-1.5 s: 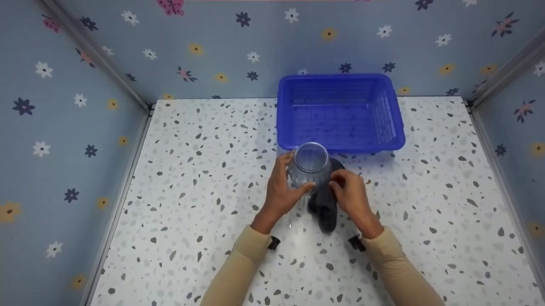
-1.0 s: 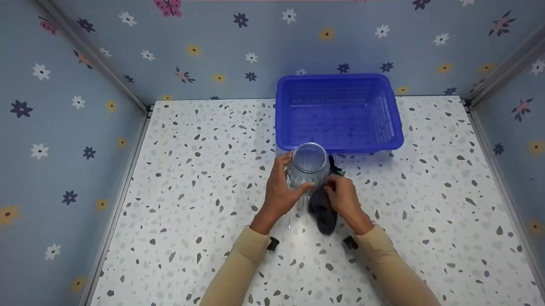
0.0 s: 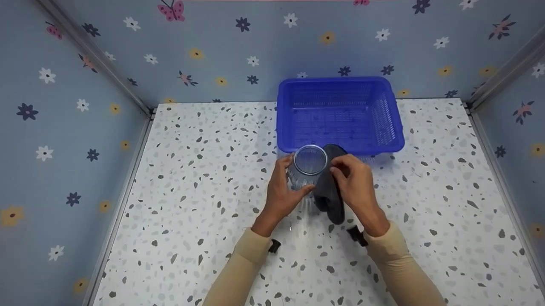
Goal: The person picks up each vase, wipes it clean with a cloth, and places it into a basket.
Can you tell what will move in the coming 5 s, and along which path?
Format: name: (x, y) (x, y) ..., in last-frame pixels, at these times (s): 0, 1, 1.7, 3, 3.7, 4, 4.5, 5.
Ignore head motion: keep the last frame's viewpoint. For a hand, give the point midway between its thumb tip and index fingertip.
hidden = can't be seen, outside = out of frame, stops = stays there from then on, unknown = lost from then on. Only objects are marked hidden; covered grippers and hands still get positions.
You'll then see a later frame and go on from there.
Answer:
dark grey cloth: (329, 185) (326, 195) (324, 204) (328, 185) (326, 192) (325, 199) (324, 203) (327, 193)
right hand: (325, 162) (327, 173) (321, 183) (325, 165) (327, 173) (324, 179) (321, 184) (327, 172)

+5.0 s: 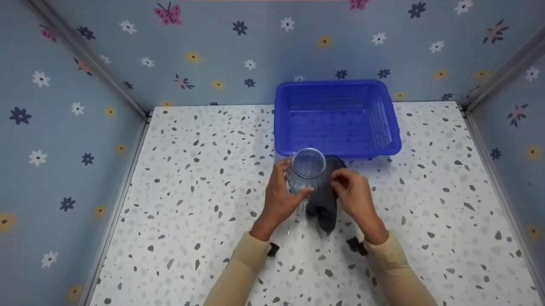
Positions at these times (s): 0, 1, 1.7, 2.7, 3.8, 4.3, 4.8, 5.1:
dark grey cloth: (324, 196) (324, 191) (324, 191) (323, 193) (321, 208) (324, 194) stops
right hand: (325, 175) (323, 173) (322, 175) (322, 176) (318, 186) (322, 174) stops

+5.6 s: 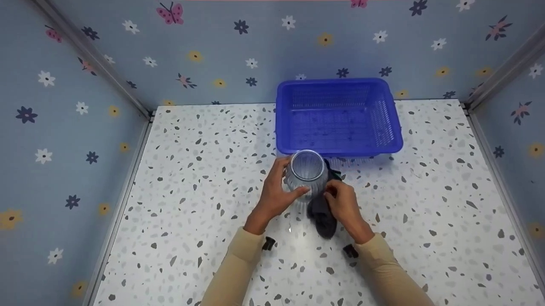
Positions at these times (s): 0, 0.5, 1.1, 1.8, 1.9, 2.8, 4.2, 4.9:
dark grey cloth: (322, 207) (321, 204) (323, 189) (322, 201) (322, 205) (323, 202) (321, 209) (324, 192)
right hand: (319, 187) (320, 184) (321, 169) (323, 182) (321, 184) (323, 181) (318, 189) (322, 172)

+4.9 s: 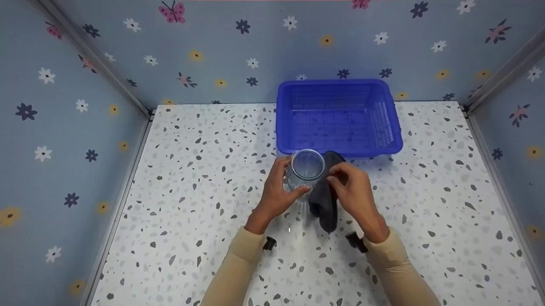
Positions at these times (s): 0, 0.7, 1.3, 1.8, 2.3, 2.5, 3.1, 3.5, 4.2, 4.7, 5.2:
dark grey cloth: (324, 192) (323, 196) (321, 209) (323, 202) (325, 189) (326, 189) (323, 200) (322, 208) (323, 200) (325, 193) (322, 192)
right hand: (322, 172) (324, 175) (318, 189) (322, 180) (322, 167) (322, 168) (323, 181) (319, 187) (323, 179) (325, 174) (322, 174)

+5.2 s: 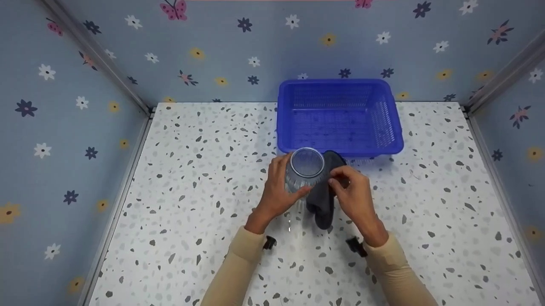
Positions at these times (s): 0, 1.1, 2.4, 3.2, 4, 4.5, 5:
dark grey cloth: (323, 191) (320, 203) (322, 190) (320, 205) (322, 199) (323, 188) (323, 192)
right hand: (323, 174) (321, 183) (321, 168) (319, 184) (323, 178) (321, 167) (324, 174)

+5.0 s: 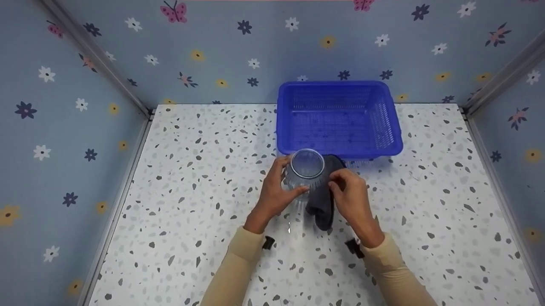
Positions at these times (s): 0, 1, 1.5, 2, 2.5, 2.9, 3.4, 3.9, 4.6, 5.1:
dark grey cloth: (323, 194) (322, 199) (323, 190) (322, 201) (320, 208) (323, 195) (324, 189) (321, 206) (322, 200) (324, 190)
right hand: (324, 176) (322, 180) (321, 168) (322, 181) (317, 187) (323, 174) (322, 168) (319, 183) (322, 178) (322, 168)

